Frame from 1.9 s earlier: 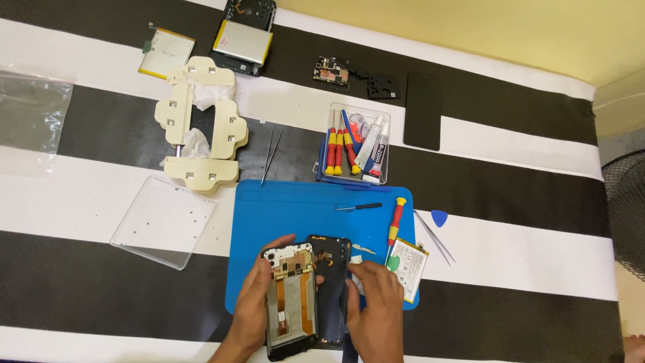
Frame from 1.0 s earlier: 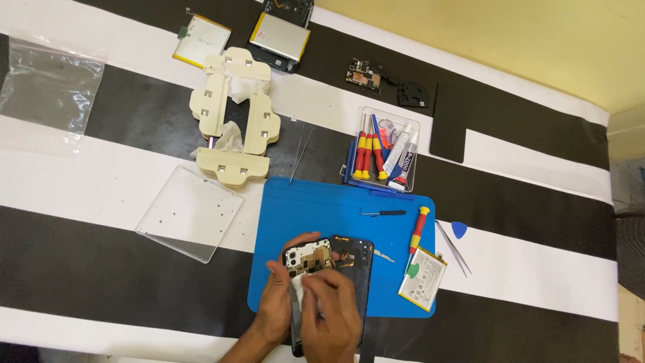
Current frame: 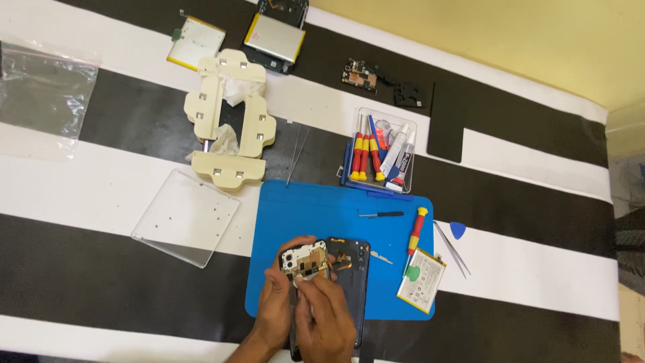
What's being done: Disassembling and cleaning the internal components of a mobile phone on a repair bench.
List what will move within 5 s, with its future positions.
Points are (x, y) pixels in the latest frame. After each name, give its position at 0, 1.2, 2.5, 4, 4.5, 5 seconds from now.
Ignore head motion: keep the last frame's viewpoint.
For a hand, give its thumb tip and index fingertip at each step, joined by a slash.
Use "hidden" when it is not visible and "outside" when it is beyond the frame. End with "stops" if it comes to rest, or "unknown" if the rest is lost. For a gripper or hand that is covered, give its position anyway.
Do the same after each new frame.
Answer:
opened phone body with orange flex cables: (307, 294) (312, 302) (315, 285) stops
crumpled white cleaning tissue: (302, 292) (463, 286) (318, 273) (306, 281) (328, 269) (333, 301)
left hand: (267, 270)/(314, 242) (284, 281)/(303, 233) (313, 246)/(303, 231) (314, 327)/(293, 250) (316, 333)/(304, 269) (317, 331)/(309, 279)
right hand: (302, 292)/(301, 281) (469, 279)/(474, 271) (326, 291)/(307, 278) (308, 318)/(291, 290) (331, 281)/(319, 270) (350, 328)/(322, 308)

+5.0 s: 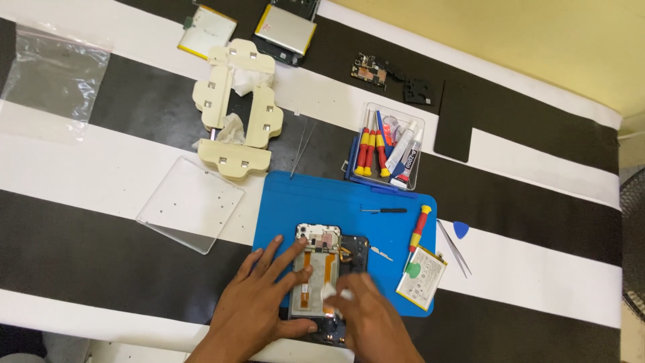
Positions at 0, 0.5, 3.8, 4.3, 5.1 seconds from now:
dark phone back cover: (352, 270) (352, 270) (352, 270) (352, 270) (351, 285)
crumpled white cleaning tissue: (334, 294) (331, 306) (479, 312) (480, 311) (462, 325)
left hand: (316, 323)/(311, 271) (313, 326)/(311, 275) (76, 297)/(82, 276) unknown
right hand: (350, 322)/(322, 300) (336, 331)/(330, 316) (485, 308)/(488, 299) (483, 310)/(486, 299) (363, 297)/(369, 304)

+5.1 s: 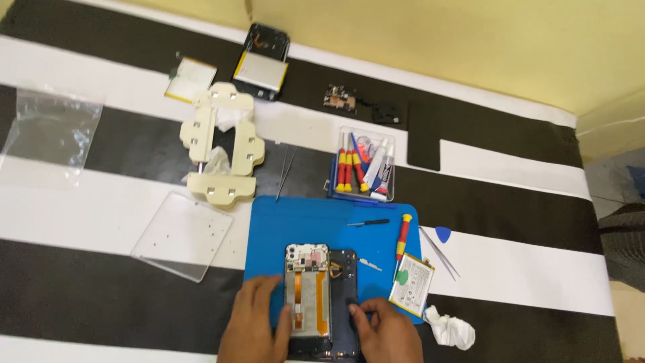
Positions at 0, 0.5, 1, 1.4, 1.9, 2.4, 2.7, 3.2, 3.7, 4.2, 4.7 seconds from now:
opened phone body with orange flex cables: (307, 299) (304, 299) (290, 303) (294, 303) stops
small silver metal strip: (370, 264) (370, 264) (370, 264) (370, 264) (370, 264) (370, 264) (370, 264) (371, 265) (372, 256) (318, 321) hidden
left hand: (286, 302)/(278, 274) (283, 303)/(283, 265) (273, 302)/(266, 268) (276, 304)/(266, 266) (274, 304)/(272, 277) (280, 303)/(281, 281) (282, 302)/(280, 278) (280, 303)/(278, 276) (279, 305)/(278, 281) (317, 340)/(325, 330) (293, 321)/(298, 302)
right hand: (355, 311)/(363, 318) (358, 314)/(365, 325) (358, 316)/(365, 328) (354, 319)/(368, 326) (359, 317)/(371, 325) (366, 319)/(376, 327) (361, 318)/(372, 329) (377, 273)/(377, 263) (376, 264)/(382, 260) (321, 345)/(324, 354) (339, 323)/(338, 318)

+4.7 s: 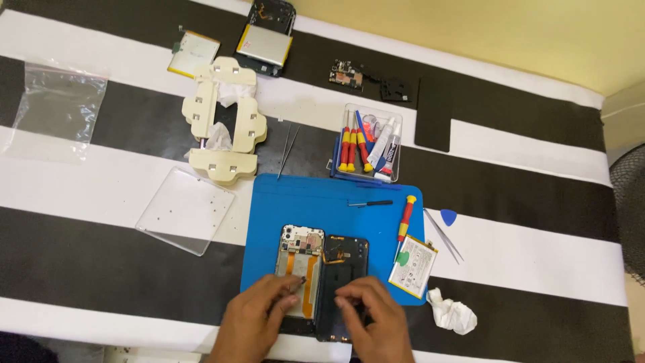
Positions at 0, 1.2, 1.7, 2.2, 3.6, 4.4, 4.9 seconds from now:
red and yellow screwdriver: (404, 222) (404, 222) (404, 222) (404, 222) (402, 220) (404, 202) (388, 195)
small black screwdriver: (374, 203) (374, 203) (374, 203) (374, 203) (377, 222) stops
left hand: (293, 297)/(299, 279) (235, 299)/(243, 273) unknown
right hand: (339, 301)/(337, 296) (406, 241)/(407, 223) (374, 280)/(375, 261) (393, 237)/(394, 220) (400, 210)/(414, 196) (399, 206)/(436, 200) (380, 199)/(415, 193)

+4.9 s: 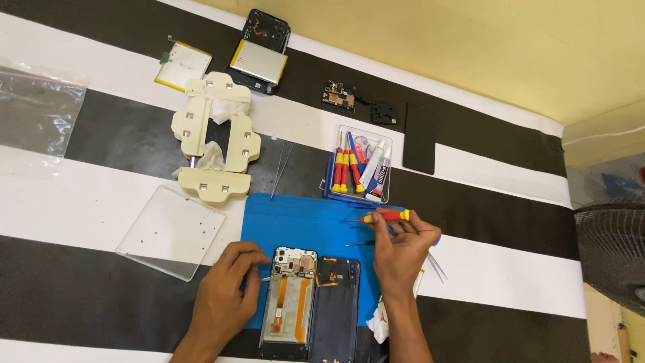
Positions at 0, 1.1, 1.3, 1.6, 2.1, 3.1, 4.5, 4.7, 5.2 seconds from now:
red and yellow screwdriver: (382, 217) (366, 266) (364, 267) (357, 268) (355, 267) (354, 269) (373, 268) stops
left hand: (254, 268)/(267, 260) (279, 296)/(295, 281) (297, 309)/(313, 291) (297, 318)/(316, 290) (299, 317)/(314, 289) (298, 317)/(314, 289) (318, 293)/(321, 288) (316, 294)/(317, 290) (317, 295)/(315, 294)
right hand: (374, 221)/(408, 216) (359, 272)/(397, 264) (357, 273)/(394, 265) (348, 274)/(384, 265) (346, 274)/(382, 264) (347, 274)/(380, 265) (374, 270)/(399, 255) stops

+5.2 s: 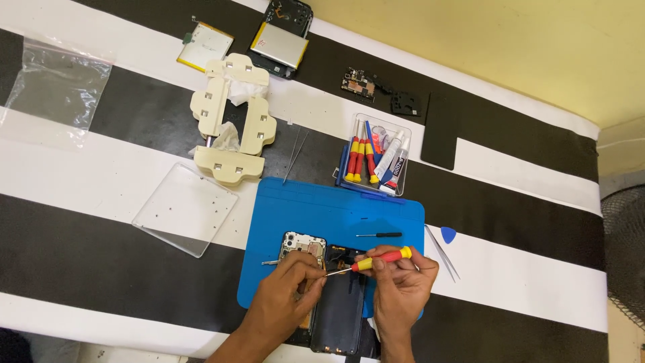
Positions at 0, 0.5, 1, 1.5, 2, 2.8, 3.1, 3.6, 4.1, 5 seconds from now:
opened phone body with orange flex cables: (297, 285) (297, 285) (298, 287) (297, 287) (298, 288) (298, 291) (299, 290) (300, 287) (300, 288) (292, 303)
red and yellow screwdriver: (378, 260) (378, 262) (369, 260) (362, 261) (360, 262) (334, 268) (331, 266) (335, 264) (336, 267) (336, 260)
left hand: (322, 281)/(321, 280) (322, 280)/(323, 275) (302, 273)/(304, 259) (299, 273)/(303, 259) (299, 272)/(303, 259) (299, 275)/(305, 258) (300, 274)/(306, 258) (299, 271)/(306, 258) (300, 272)/(306, 258) (335, 266)/(338, 253)
right hand: (378, 262)/(408, 251) (376, 265)/(412, 257) (362, 265)/(399, 259) (356, 265)/(392, 259) (353, 266)/(390, 260) (332, 276)/(340, 262) (326, 274)/(334, 264) (346, 269)/(342, 267) (346, 267)/(340, 267) (337, 263)/(343, 262)

